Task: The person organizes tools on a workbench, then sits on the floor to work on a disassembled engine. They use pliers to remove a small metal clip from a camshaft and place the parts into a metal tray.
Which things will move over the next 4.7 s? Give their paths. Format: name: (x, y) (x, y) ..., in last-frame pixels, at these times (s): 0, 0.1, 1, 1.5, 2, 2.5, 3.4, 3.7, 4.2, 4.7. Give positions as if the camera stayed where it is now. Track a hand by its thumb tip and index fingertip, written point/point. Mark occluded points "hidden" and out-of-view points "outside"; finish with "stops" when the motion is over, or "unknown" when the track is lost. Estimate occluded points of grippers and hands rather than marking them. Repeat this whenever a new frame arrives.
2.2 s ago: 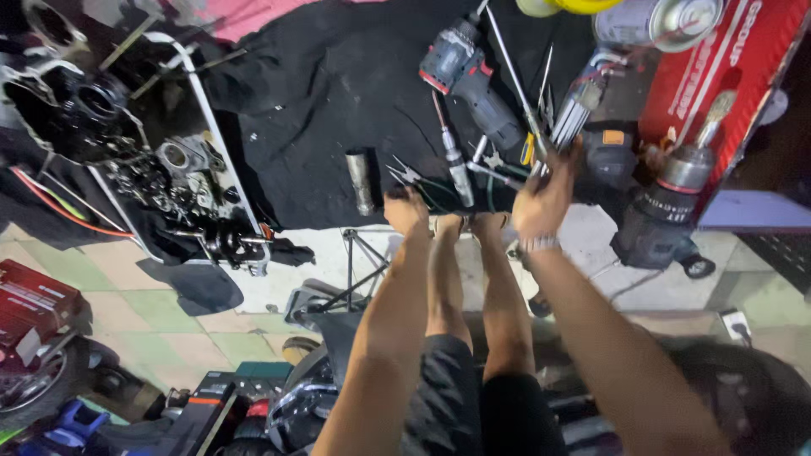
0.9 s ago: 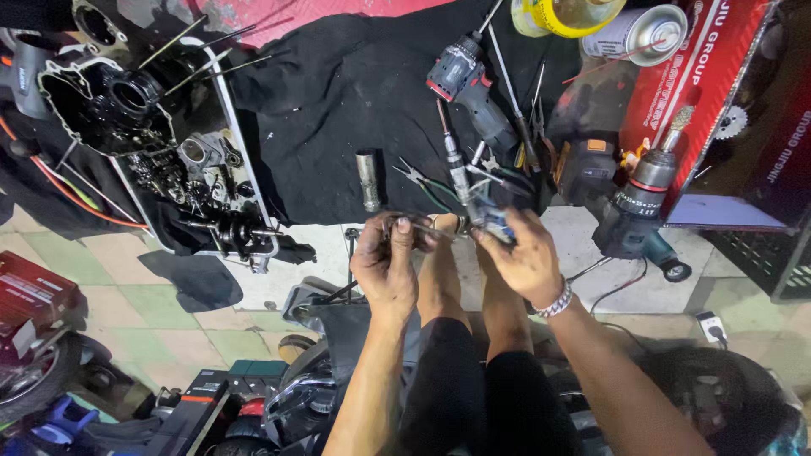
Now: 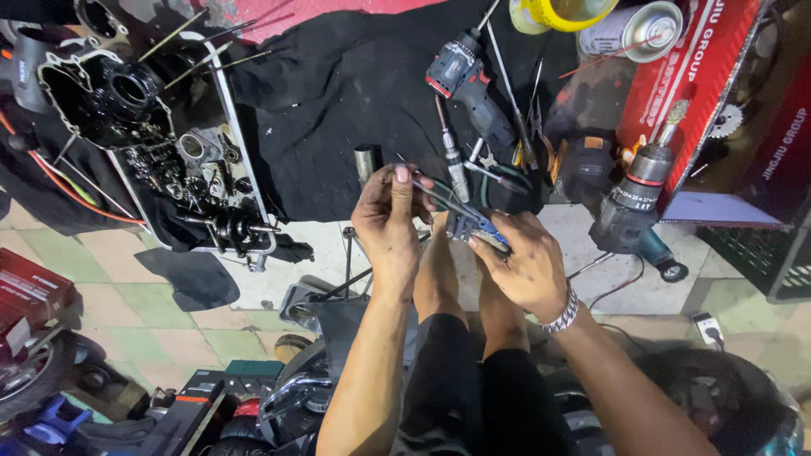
hex key set in blue holder: (476, 228) (475, 227) (528, 236) (518, 227) (552, 211) (550, 234) (570, 226) (554, 235) (513, 197) (537, 203)
small green-handled pliers: (419, 175) (419, 175) (419, 175) (410, 178) (525, 225) (528, 236) (533, 255) (525, 266) hidden hidden
long screwdriver: (516, 111) (516, 111) (516, 111) (516, 111) (516, 111) (516, 111) (504, 104) (426, 117) (472, 158) (528, 174)
orange-handled needle-nose pliers: (537, 127) (537, 127) (537, 127) (537, 127) (537, 127) (533, 138) (526, 160) (477, 184) (497, 218) (509, 202)
left hand: (401, 169)/(416, 167) (407, 172)/(420, 172) (433, 180)/(420, 190) (423, 170)/(408, 178) (514, 169)/(511, 184) (539, 122)/(522, 116) (523, 135)/(511, 146) (462, 163)/(463, 165) (489, 203)/(474, 204) (522, 258)/(495, 206)
right hand: (472, 240)/(482, 217) (472, 239)/(486, 215) (504, 245)/(505, 231) (496, 241)/(496, 234) (511, 230)/(519, 210) (518, 256)/(513, 248) (534, 238)/(537, 230) (518, 258)/(515, 242) (486, 234)/(483, 225) (510, 229)/(500, 209)

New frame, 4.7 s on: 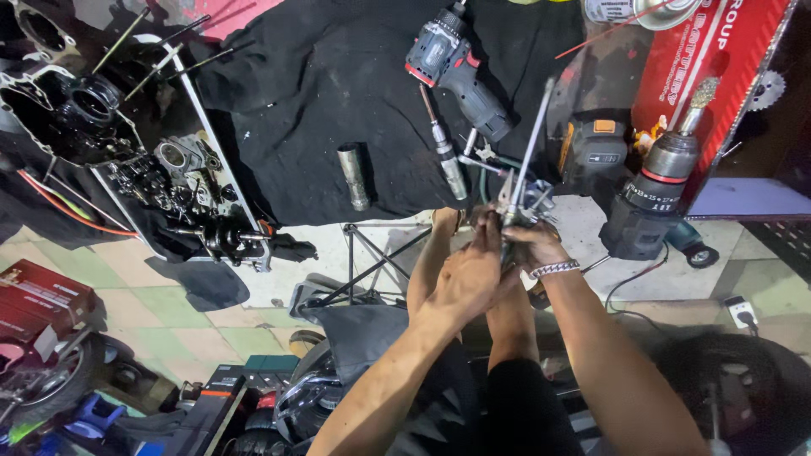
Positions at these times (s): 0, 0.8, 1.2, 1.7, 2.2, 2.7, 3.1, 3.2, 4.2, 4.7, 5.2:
hex key set in blue holder: (537, 203) (575, 219) (564, 210) (547, 196) (511, 199) (425, 190) (283, 265) (197, 342) outside outside outside
long screwdriver: (525, 171) (580, 202) (546, 197) (526, 190) (486, 200) (400, 202) (258, 287) (178, 372) outside outside outside
orange-handled needle-nose pliers: (506, 203) (553, 212) (525, 222) (509, 213) (478, 220) (400, 210) (279, 290) (203, 361) outside outside outside
small yellow-handled screwdriver: hidden (532, 284) hidden hidden hidden hidden hidden hidden outside outside outside
green-handled snap ring pliers: (489, 160) (489, 160) (456, 187) (424, 184) (330, 168) (297, 226) (225, 365) outside outside outside outside
small ratchet wrench: (476, 162) (473, 161) (442, 176) (400, 147) (331, 156) (307, 176) (255, 270) (173, 353) outside outside outside
steel manual impact driver: (445, 149) (445, 149) (445, 149) (411, 145) (332, 150) (299, 175) (217, 281) (101, 374) outside outside outside
long steel socket: (354, 177) (354, 177) (354, 177) (354, 177) (352, 182) (351, 186) (308, 288) (229, 368) outside outside outside
left hand: (518, 270)/(486, 211) (507, 157)/(464, 171) (475, 188)/(460, 201) (436, 169)/(418, 166) (359, 176)/(329, 175) (340, 197)/(346, 182) (274, 297)/(299, 255) (196, 389)/(220, 336) outside outside outside
right hand: (507, 233)/(496, 210) (573, 251)/(537, 222) (549, 253)/(514, 231) (536, 244)/(502, 223) (504, 247)/(476, 230) (419, 235)/(404, 218) (292, 329)/(290, 294) (211, 412)/(224, 360) outside outside outside

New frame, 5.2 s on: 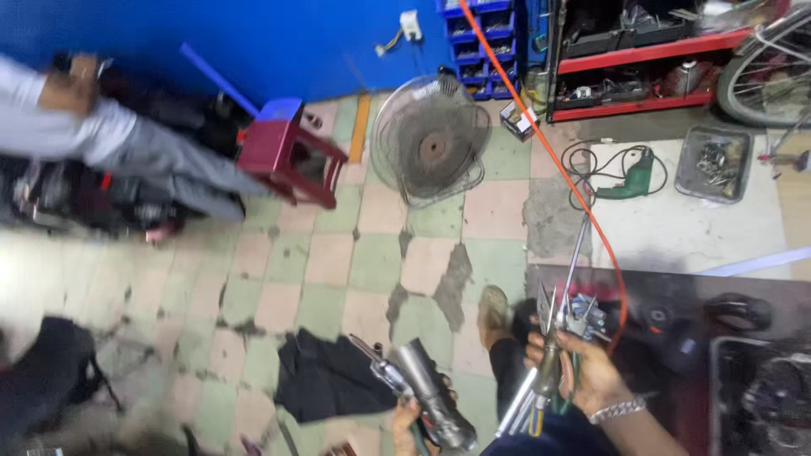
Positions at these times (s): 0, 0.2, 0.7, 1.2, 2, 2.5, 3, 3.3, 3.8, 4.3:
hex key set in blue holder: (580, 314) (557, 239) (681, 196) (619, 45) (502, 0) outside outside outside outside outside
long screwdriver: (560, 314) (537, 243) (637, 199) (567, 78) outside outside outside outside outside hidden
orange-handled needle-nose pliers: (545, 317) (519, 239) (623, 190) (567, 82) outside outside outside outside outside outside
small yellow-handled screwdriver: (537, 418) (540, 379) (548, 270) (547, 123) (510, 5) outside outside outside outside outside
green-handled snap ring pliers: (418, 431) (404, 334) (433, 194) (469, 65) outside outside outside outside outside outside
small ratchet wrench: (385, 374) (386, 273) (450, 132) (487, 9) outside outside outside outside outside outside
steel manual impact driver: (392, 374) (395, 278) (458, 141) (492, 22) outside outside outside outside outside outside
long steel socket: (433, 393) (428, 307) (472, 177) (506, 45) outside outside outside outside outside outside
left hand: (415, 403)/(423, 371) (413, 311)/(427, 294) (458, 165)/(479, 156) (493, 32)/(516, 31) outside outside outside outside outside outside
right hand: (556, 332)/(532, 321) (533, 266)/(511, 257) (650, 206)/(606, 191) (591, 59)/(574, 67) outside outside outside outside outside outside

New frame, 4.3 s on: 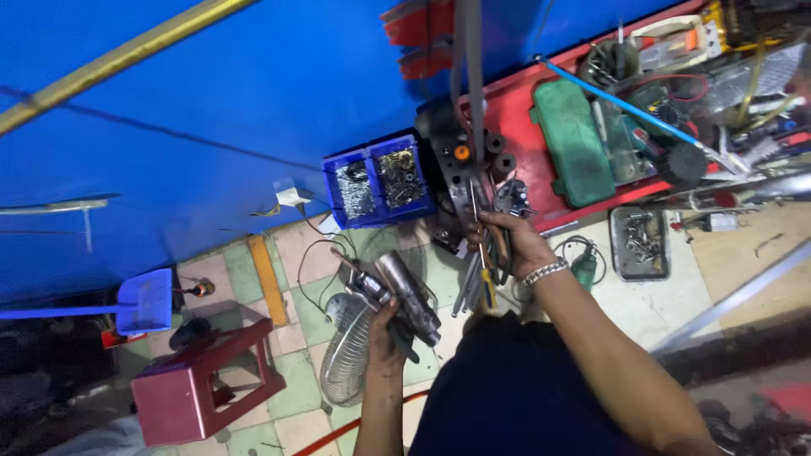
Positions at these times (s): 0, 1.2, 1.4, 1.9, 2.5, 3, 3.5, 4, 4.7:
hex key set in blue holder: (509, 200) (654, 228) (643, 211) (650, 203) (688, 213) (560, 173) (536, 178) (607, 187) (706, 398)
orange-handled needle-nose pliers: (497, 243) (629, 258) (618, 242) (623, 235) (659, 248) (546, 205) (528, 209) (576, 219) (669, 375)
small yellow-handled screwdriver: (488, 284) (632, 306) (625, 290) (623, 278) (653, 291) (551, 247) (545, 249) (583, 267) (625, 380)
green-handled snap ring pliers: (403, 342) (558, 208) (558, 210) (570, 208) (586, 205) (573, 216) (557, 229) (537, 246) (604, 364)
small ratchet wrench: (355, 281) (517, 176) (524, 173) (547, 161) (543, 169) (490, 175) (481, 178) (518, 192) (662, 341)
steel manual impact driver: (370, 285) (536, 171) (542, 171) (568, 163) (570, 174) (506, 189) (499, 189) (546, 196) (661, 367)
long steel socket: (408, 296) (574, 173) (580, 174) (606, 157) (602, 157) (543, 202) (525, 183) stops
left hand: (395, 303)/(405, 290) (562, 184)/(547, 189) (563, 185)/(545, 189) (591, 177)/(568, 183) (595, 184)/(585, 190) (522, 189)/(515, 189) (507, 200)/(495, 203) (554, 213)/(547, 213) (656, 379)/(644, 372)
right hand: (485, 213)/(470, 217) (625, 245)/(619, 251) (617, 231)/(610, 236) (623, 219)/(615, 223) (655, 231)/(648, 236) (533, 185)/(540, 198) (513, 192)/(520, 202) (579, 199)/(567, 204) (680, 367)/(675, 366)

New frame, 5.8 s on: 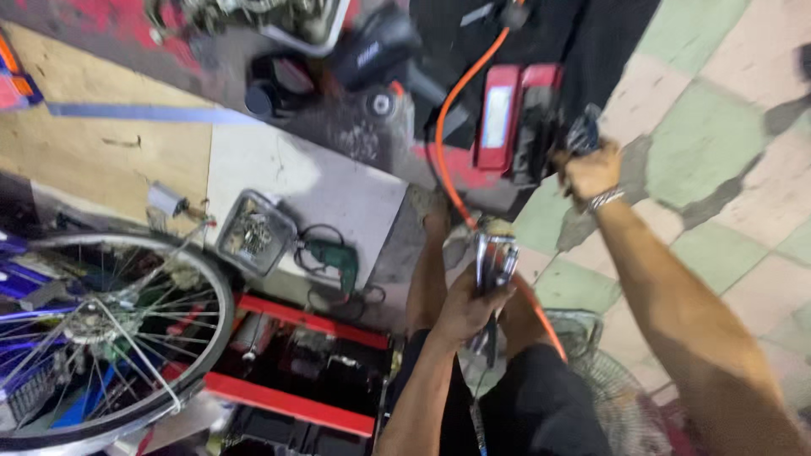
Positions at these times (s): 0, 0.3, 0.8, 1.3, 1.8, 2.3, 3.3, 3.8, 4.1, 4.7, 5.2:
hex key set in blue holder: (583, 132) (555, 147) (594, 183) (588, 183) (592, 131) (557, 139) (593, 192) (450, 446) outside outside outside
orange-handled needle-nose pliers: hidden hidden (560, 203) (554, 201) (557, 157) (538, 166) (558, 245) outside outside outside outside
small yellow-handled screwdriver: hidden hidden (546, 240) (542, 242) (547, 195) (554, 199) (554, 284) (474, 446) outside outside outside
green-handled snap ring pliers: (488, 332) (477, 313) (526, 242) (538, 227) (530, 200) (522, 177) (534, 242) outside outside outside outside
small ratchet wrench: (483, 260) (463, 241) (493, 198) (501, 173) (514, 99) (503, 115) (494, 172) outside outside outside outside
steel manual impact driver: (506, 263) (490, 244) (513, 198) (523, 177) (586, 96) (572, 102) (559, 126) hidden hidden hidden hidden
left hand: (512, 295)/(505, 280) (491, 270)/(488, 258) (521, 207)/(518, 206) (531, 182)/(519, 185) (526, 124)/(493, 106) (517, 138)/(498, 128) (512, 189)/(501, 196) outside outside outside outside
right hand: (552, 157)/(565, 173) (540, 170)/(550, 170) (557, 193)/(555, 192) (554, 194)/(550, 189) (557, 151)/(555, 153) (536, 168)/(533, 172) (547, 235)/(542, 221) outside outside outside outside

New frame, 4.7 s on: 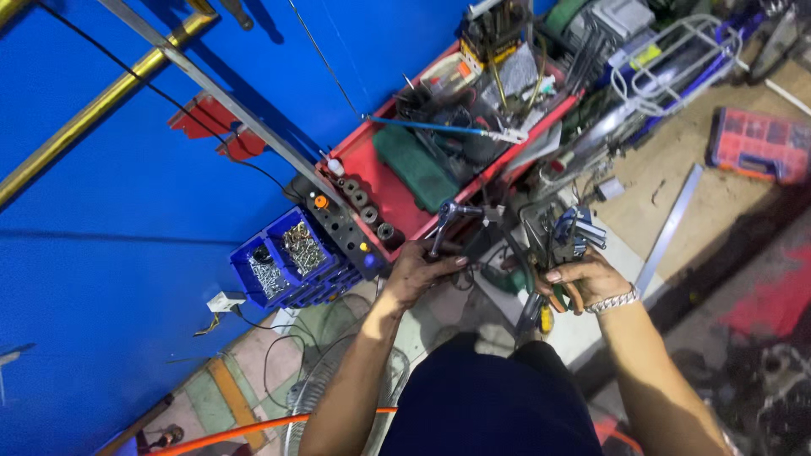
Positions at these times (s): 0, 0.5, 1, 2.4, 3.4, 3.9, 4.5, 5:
hex key set in blue holder: (574, 233) (626, 168) (629, 179) (475, 193) (476, 188) (460, 198) (453, 197) (461, 198)
orange-handled needle-nose pliers: (553, 279) (608, 210) (605, 218) (473, 230) (469, 229) (456, 237) (445, 233) (453, 233)
small yellow-handled screwdriver: (545, 318) (597, 265) hidden (479, 286) (470, 283) (420, 268) (336, 268) hidden
green-handled snap ring pliers: (492, 220) outside outside hidden hidden hidden hidden hidden
small ratchet wrench: (442, 225) outside outside (342, 262) (352, 253) (353, 255) (353, 255) hidden
left hand: (460, 263)/(460, 257) (441, 14)/(426, 22) outside (348, 263)/(348, 267) (361, 264)/(352, 265) (420, 280)/(414, 278) (335, 261)/(334, 263) (354, 228)/(342, 227)
right hand: (554, 276)/(529, 269) (606, 195)/(591, 196) (605, 200)/(588, 206) (463, 222)/(459, 228) (463, 212)/(450, 218) (448, 222)/(439, 229) (441, 218)/(428, 225) (449, 214)/(431, 223)

